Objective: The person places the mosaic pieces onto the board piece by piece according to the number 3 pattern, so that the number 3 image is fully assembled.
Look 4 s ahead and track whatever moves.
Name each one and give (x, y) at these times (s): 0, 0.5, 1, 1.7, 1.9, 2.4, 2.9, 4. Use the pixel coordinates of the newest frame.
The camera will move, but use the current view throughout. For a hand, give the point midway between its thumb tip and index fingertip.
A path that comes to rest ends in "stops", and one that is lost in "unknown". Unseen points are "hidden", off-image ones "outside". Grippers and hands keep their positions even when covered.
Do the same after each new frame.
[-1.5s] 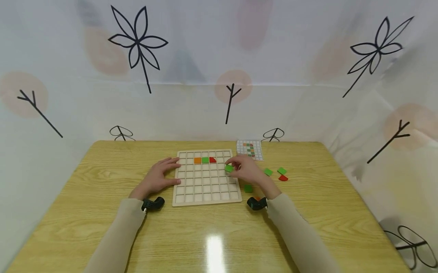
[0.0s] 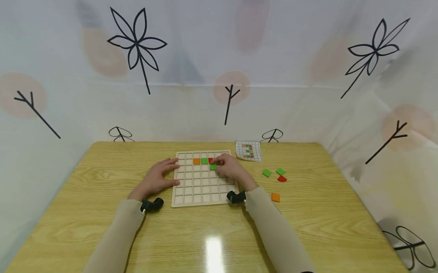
right hand: (220, 167) (219, 168) (219, 167) (237, 164) (242, 166) (261, 179) (277, 193) (279, 198)

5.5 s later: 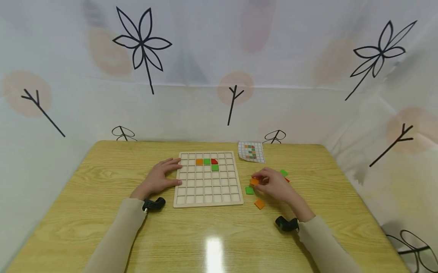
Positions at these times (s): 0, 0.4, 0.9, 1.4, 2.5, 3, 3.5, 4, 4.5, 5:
orange square tile: (255, 182) (243, 179) (230, 175) (218, 173) stops
right hand: (260, 184) (247, 180) (234, 176) (222, 174) (222, 173) (222, 174) (221, 175) (225, 170) (233, 168) (246, 174)

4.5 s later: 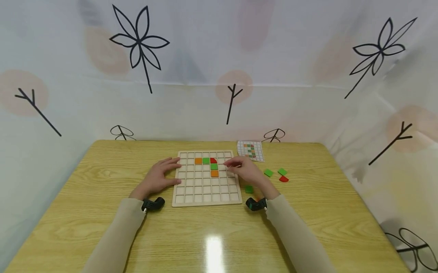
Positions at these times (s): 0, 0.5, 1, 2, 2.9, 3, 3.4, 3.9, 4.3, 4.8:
green square tile: (249, 190) (249, 190) (249, 190) (249, 189) (249, 191) (248, 190) (248, 188) (252, 184) (251, 184) (245, 181)
right hand: (232, 168) (245, 173) (256, 184) (257, 190) (256, 192) (256, 192) (256, 190) (260, 186) (259, 186) (252, 183)

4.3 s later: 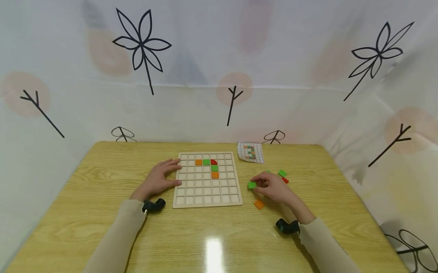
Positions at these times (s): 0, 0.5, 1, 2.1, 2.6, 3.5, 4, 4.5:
green square tile: (252, 185) (246, 183) (234, 177) (210, 176) stops
right hand: (259, 187) (253, 184) (240, 180) (215, 176) (214, 177) (213, 176) (216, 174) (238, 168)

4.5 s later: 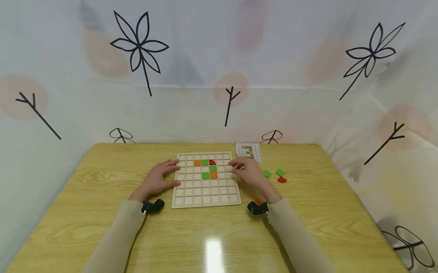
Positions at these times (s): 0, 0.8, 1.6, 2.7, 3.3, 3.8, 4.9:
green square tile: (267, 174) (267, 173) (266, 173) (255, 172) (234, 172) (222, 176) (215, 180)
right hand: (236, 168) (269, 174) (270, 173) (259, 172) (238, 173) (225, 178) (220, 180)

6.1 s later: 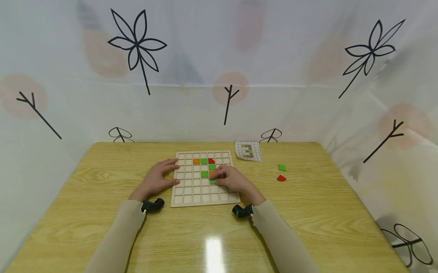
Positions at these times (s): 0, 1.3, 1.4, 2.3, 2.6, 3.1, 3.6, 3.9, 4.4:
right hand: (218, 182) (228, 173) (231, 174) (284, 176) (286, 180) stops

